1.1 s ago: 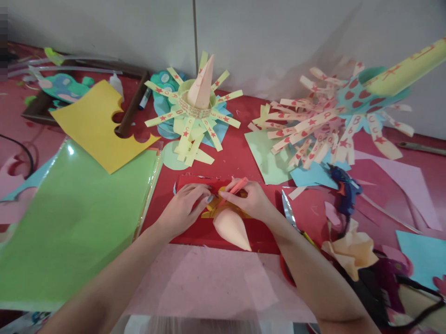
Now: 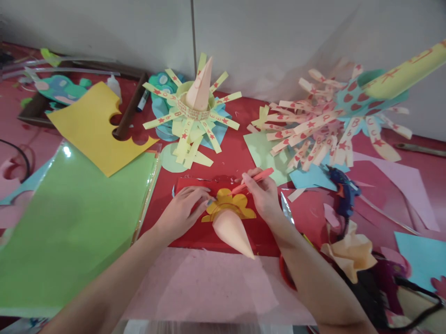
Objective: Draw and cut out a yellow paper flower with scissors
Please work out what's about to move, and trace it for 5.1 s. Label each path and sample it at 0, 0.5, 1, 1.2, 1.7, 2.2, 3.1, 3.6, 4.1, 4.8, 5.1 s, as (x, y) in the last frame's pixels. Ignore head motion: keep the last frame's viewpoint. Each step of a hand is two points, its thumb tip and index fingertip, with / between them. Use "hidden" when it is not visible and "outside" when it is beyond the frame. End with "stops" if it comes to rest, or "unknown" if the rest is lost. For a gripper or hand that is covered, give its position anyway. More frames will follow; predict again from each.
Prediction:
pink pen: (254, 180) (238, 192) (231, 199) (228, 200) (226, 173) (226, 173) (226, 173) (226, 173) (226, 173) hidden hidden
pale pink paper cone: (232, 231) (232, 231) (232, 231) (232, 231) (232, 231) (235, 231) (243, 165) (247, 164) stops
yellow paper flower: (228, 203) (225, 207) (215, 213) (213, 214) (228, 207) (228, 207) (228, 207) (228, 207) (231, 205) (251, 205) (244, 218)
left hand: (208, 199)/(211, 204) (211, 202)/(208, 203) (210, 205)/(207, 205) (207, 201)/(207, 199) (201, 202)/(207, 185) (213, 209)/(221, 200) (211, 202)/(216, 192) (211, 200)/(214, 186) (221, 210)/(215, 202) (236, 217)/(229, 200) (237, 229)/(231, 223)
right hand: (243, 176)/(245, 185) (229, 192)/(228, 195) (218, 205)/(220, 200) (219, 205)/(221, 198) (274, 167)/(258, 166) (243, 244)/(244, 234) (254, 168)/(257, 136) unknown

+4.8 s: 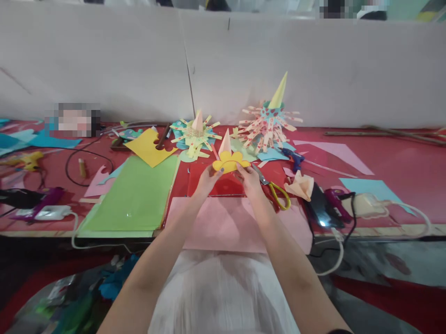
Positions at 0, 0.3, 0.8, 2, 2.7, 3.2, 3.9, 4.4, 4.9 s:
yellow paper flower: (231, 162) (229, 170) (227, 171) (224, 161) (225, 180) (207, 169) (189, 162) (213, 165) (220, 166)
scissors with red and yellow handles: (272, 189) (272, 189) (272, 189) (277, 171) (252, 189) (248, 189) (226, 203) (229, 201) (231, 200)
left hand: (223, 169)/(220, 165) (225, 174)/(222, 176) (224, 176)/(223, 177) (223, 168)/(222, 168) (227, 190)/(229, 195) (212, 177)/(214, 180) (198, 169)/(196, 161) (219, 175)/(220, 172) (225, 176)/(225, 174)
right hand: (237, 165)/(238, 165) (236, 174)/(236, 172) (234, 178)/(233, 174) (273, 178)/(278, 177) (241, 190)/(246, 192) (243, 190)/(237, 196) (215, 212)/(220, 216) unknown

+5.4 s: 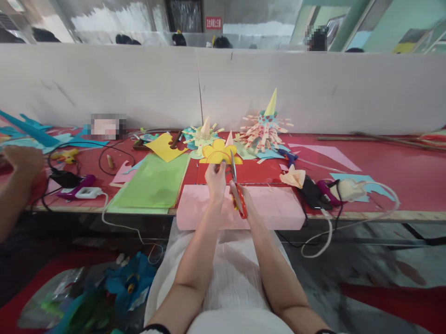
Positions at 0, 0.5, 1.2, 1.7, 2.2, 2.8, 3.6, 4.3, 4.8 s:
yellow paper flower: (220, 153) (221, 152) (222, 152) (221, 151) (220, 151) (219, 151) (232, 155) stops
left hand: (224, 160)/(225, 160) (223, 161)/(224, 164) (224, 160)/(226, 164) (221, 158)/(223, 162) (218, 158)/(219, 166) (216, 158)/(217, 166) (229, 163)/(226, 171) stops
right hand: (228, 182)/(231, 193) (229, 183)/(231, 193) (230, 184)/(234, 194) (233, 185)/(238, 195) (233, 187)/(239, 197) (232, 189)/(240, 198) (239, 183)/(237, 193) stops

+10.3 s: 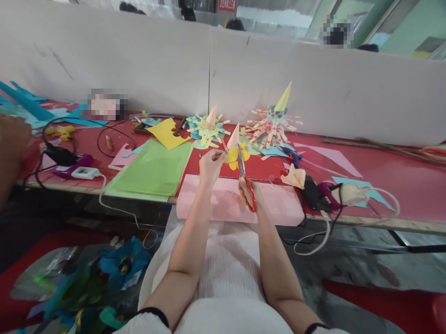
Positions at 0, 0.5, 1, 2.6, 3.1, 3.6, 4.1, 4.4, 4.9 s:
yellow paper flower: (236, 155) (234, 156) (237, 156) hidden (234, 169) (231, 160) (238, 161) (236, 162) (235, 164)
scissors with red and yellow handles: hidden (243, 179) (245, 179) (230, 164) (211, 164) (193, 164) stops

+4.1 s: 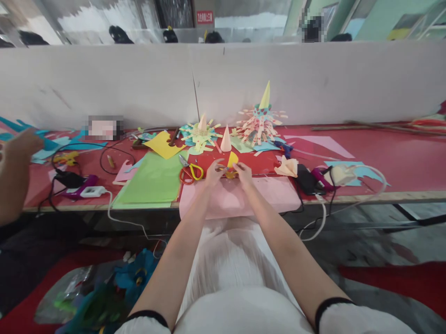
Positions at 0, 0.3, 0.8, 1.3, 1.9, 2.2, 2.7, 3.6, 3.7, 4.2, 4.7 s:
yellow paper flower: (232, 161) (231, 162) (229, 164) (231, 164) (229, 169) (230, 168) (229, 165) (226, 169) stops
left hand: (227, 168)/(225, 160) (228, 170)/(229, 161) (228, 170)/(228, 161) (226, 168)/(229, 164) (225, 168)/(222, 170) (227, 168)/(221, 169) (227, 164)/(221, 168) (222, 160)/(220, 163) (224, 162)/(220, 163) (228, 165)/(224, 161) (228, 168)/(227, 163)
right hand: (232, 163)/(232, 166) (232, 162)/(230, 166) (230, 163)/(230, 167) (230, 162)/(233, 169) (245, 165)/(245, 168) (316, 172)/(322, 180) unknown

